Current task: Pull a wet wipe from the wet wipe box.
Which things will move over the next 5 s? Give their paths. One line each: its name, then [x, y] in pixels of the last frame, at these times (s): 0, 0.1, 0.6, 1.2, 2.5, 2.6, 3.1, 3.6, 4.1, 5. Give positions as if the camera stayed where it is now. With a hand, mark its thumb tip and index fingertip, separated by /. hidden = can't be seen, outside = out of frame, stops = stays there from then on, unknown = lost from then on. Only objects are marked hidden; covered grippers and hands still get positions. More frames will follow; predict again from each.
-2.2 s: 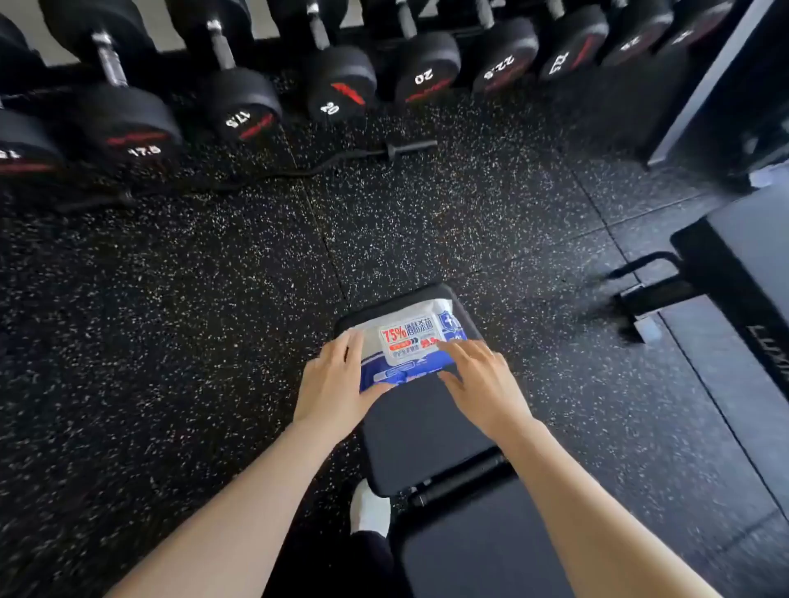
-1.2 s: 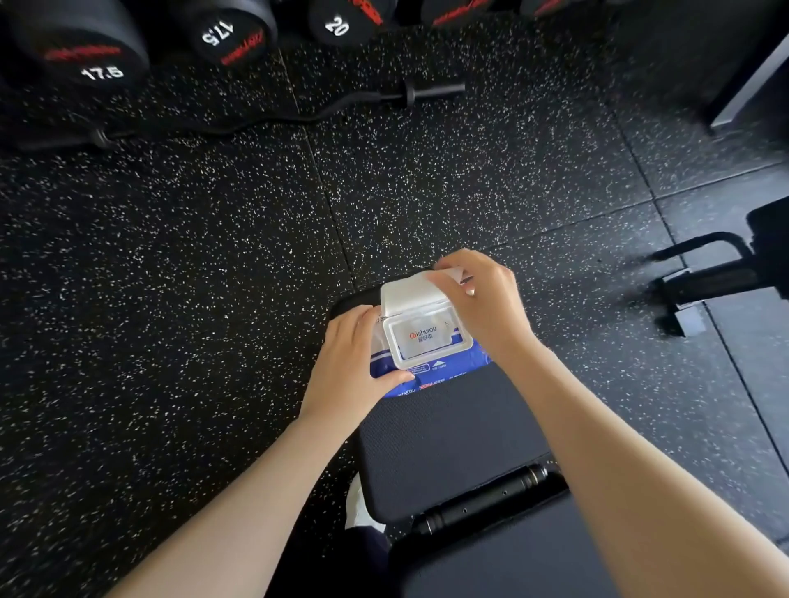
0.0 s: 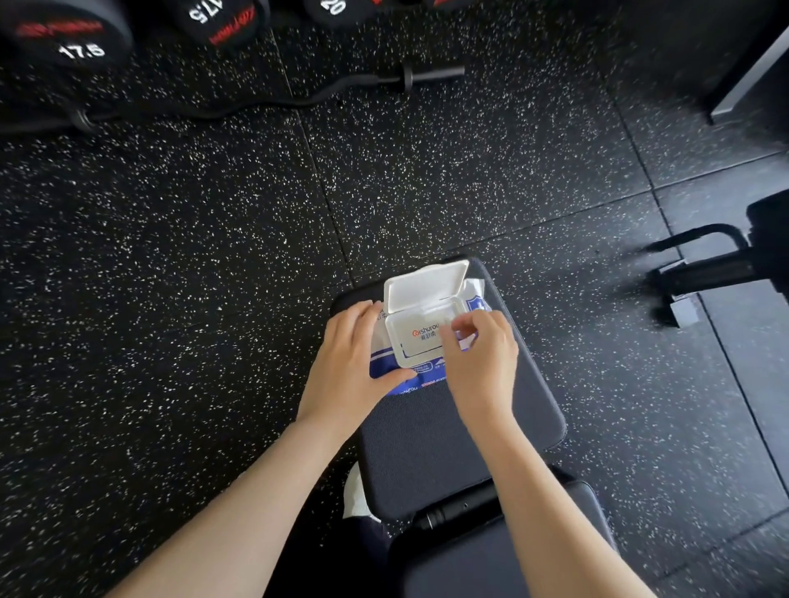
white wet wipe: hidden hidden hidden hidden [447, 336] [459, 342] [538, 345] [527, 348] [539, 357] [493, 336]
left hand: [413, 370]/[378, 304] [412, 369]/[379, 304] [375, 371]/[378, 325] [389, 371]/[382, 339] [388, 368]/[383, 333] [388, 368]/[383, 333] [461, 393]/[442, 330] [461, 382]/[441, 338] [431, 368]/[434, 313] [430, 324]/[415, 275]
right hand: [446, 323]/[449, 331] [432, 325]/[435, 334] [380, 355]/[377, 357] [435, 324]/[443, 329] [464, 331]/[459, 332] [492, 331]/[488, 334] [581, 336]/[576, 328] [568, 338]/[567, 337] [581, 345]/[580, 347] [554, 319]/[555, 325]

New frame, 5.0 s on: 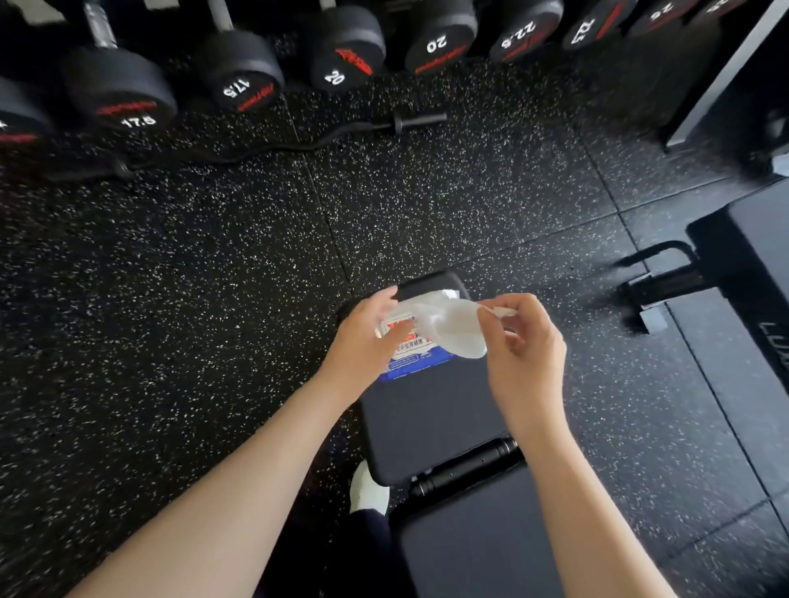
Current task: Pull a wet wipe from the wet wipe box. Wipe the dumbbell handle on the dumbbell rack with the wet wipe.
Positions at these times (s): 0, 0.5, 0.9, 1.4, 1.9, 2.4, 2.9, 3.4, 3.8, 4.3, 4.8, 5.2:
white wet wipe: [451, 323] [339, 91] hidden hidden hidden hidden hidden hidden hidden hidden hidden hidden
left hand: [411, 319]/[400, 286] [212, 52]/[238, 65] unknown
right hand: [485, 308]/[483, 310] outside unknown

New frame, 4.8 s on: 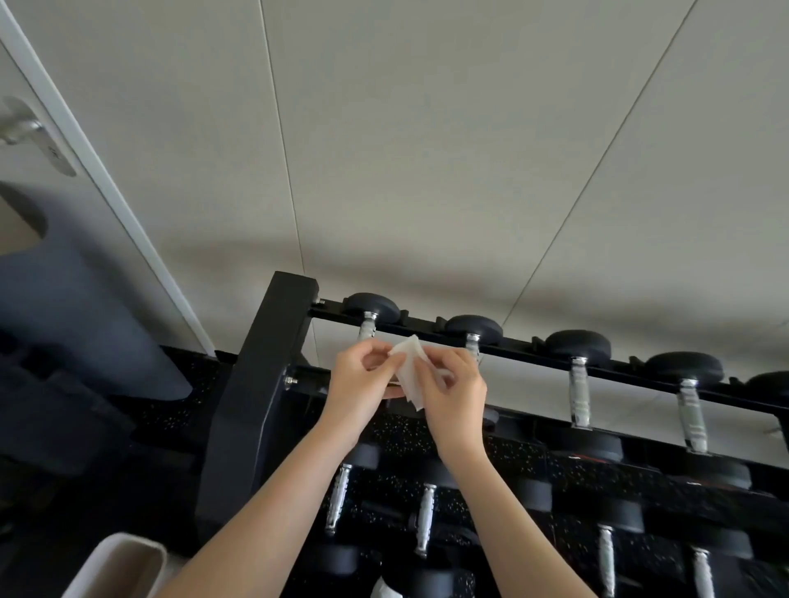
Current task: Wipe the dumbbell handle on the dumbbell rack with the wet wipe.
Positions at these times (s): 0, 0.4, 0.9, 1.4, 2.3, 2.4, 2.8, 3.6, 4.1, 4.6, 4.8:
white wet wipe: [412, 367] [417, 349] [395, 358] [407, 363] [369, 340] [367, 349] [369, 329] [357, 371] [358, 371] [379, 334] [376, 342]
left hand: [402, 354]/[402, 352] [394, 328]/[411, 335] [374, 339]/[389, 344] [349, 388]/[338, 376] [346, 380]/[339, 371] [346, 381]/[339, 372] [346, 380]/[338, 371] stops
right hand: [419, 359]/[416, 349] [399, 355]/[408, 335] [403, 350]/[400, 341] [411, 354]/[411, 344] [368, 334]/[366, 325] [367, 343]/[364, 333] [371, 320]/[370, 311] [356, 374]/[348, 368] [356, 375]/[349, 369] [380, 331]/[378, 323] [378, 341]/[376, 334]

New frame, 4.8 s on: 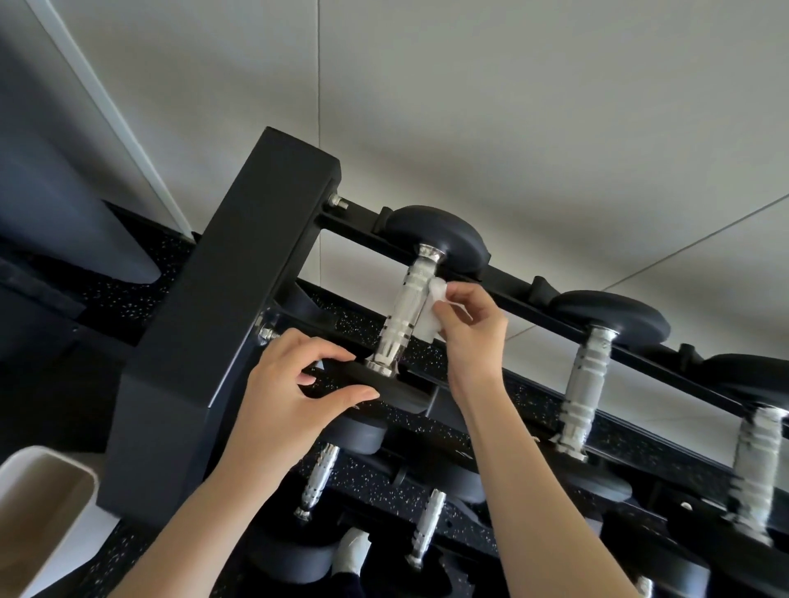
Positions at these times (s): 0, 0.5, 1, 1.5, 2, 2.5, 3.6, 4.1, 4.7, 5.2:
white wet wipe: [432, 306] [410, 360] [437, 297] [420, 331] [423, 324] [420, 346] [396, 343] [405, 285] [381, 335] [395, 343]
left hand: [375, 392]/[362, 352] [375, 391]/[362, 356] [375, 391]/[362, 352] [376, 391]/[360, 357] [376, 391]/[361, 354] [376, 391]/[361, 356] [367, 387]/[349, 359] [350, 382]/[349, 359] stops
right hand: [434, 303]/[435, 292] [409, 360]/[411, 354] [439, 290]/[444, 280] [420, 326]/[413, 308] [423, 329]/[416, 299] [424, 342]/[418, 321] [364, 340]/[361, 348] [399, 259]/[407, 254] [351, 326]/[366, 331] [381, 326]/[381, 322]

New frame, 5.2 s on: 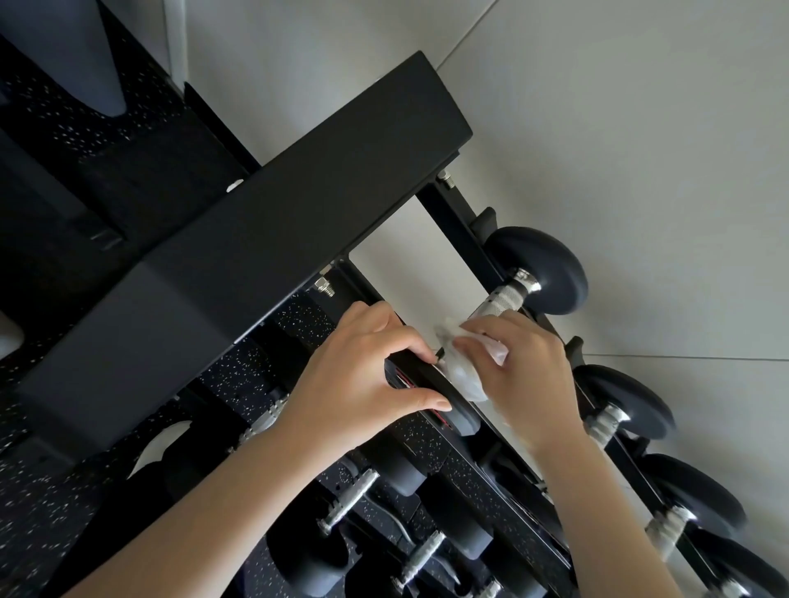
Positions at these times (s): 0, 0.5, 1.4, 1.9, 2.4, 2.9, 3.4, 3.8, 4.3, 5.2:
white wet wipe: [466, 359] [464, 360] [655, 500] [648, 496] [608, 440] [573, 502] [570, 499] [569, 498] [606, 452] [572, 473]
left hand: [454, 401]/[435, 364] [456, 406]/[439, 366] [585, 508]/[574, 450] [578, 542]/[577, 504] [574, 543]/[575, 520] [573, 546]/[573, 520] [570, 541]/[573, 517] [569, 541]/[577, 521] [568, 544]/[582, 527] [576, 552]/[584, 532]
right hand: [458, 335]/[457, 330] [469, 354]/[467, 348] [666, 497]/[671, 494] [660, 488]/[662, 481] [617, 437]/[618, 428] [564, 502]/[569, 503] [562, 506]/[575, 508] [563, 506]/[573, 506] [599, 457]/[610, 453] [573, 472]/[577, 458]

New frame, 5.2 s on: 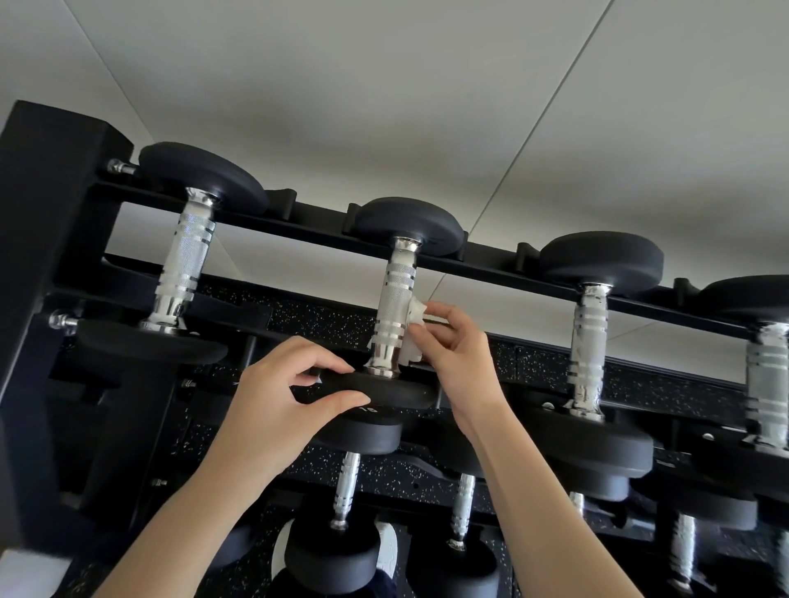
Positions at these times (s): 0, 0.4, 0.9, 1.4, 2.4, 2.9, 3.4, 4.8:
white wet wipe: [413, 329] [413, 296] [411, 306] [414, 350] [381, 327] [376, 283] [378, 260] [392, 268]
right hand: [408, 329]/[412, 313] [415, 299]/[401, 288] [412, 312]/[402, 299] [416, 350]/[408, 341] [382, 323]/[378, 311] [374, 275]/[371, 263] [371, 252]/[385, 237] [396, 266]/[397, 250]

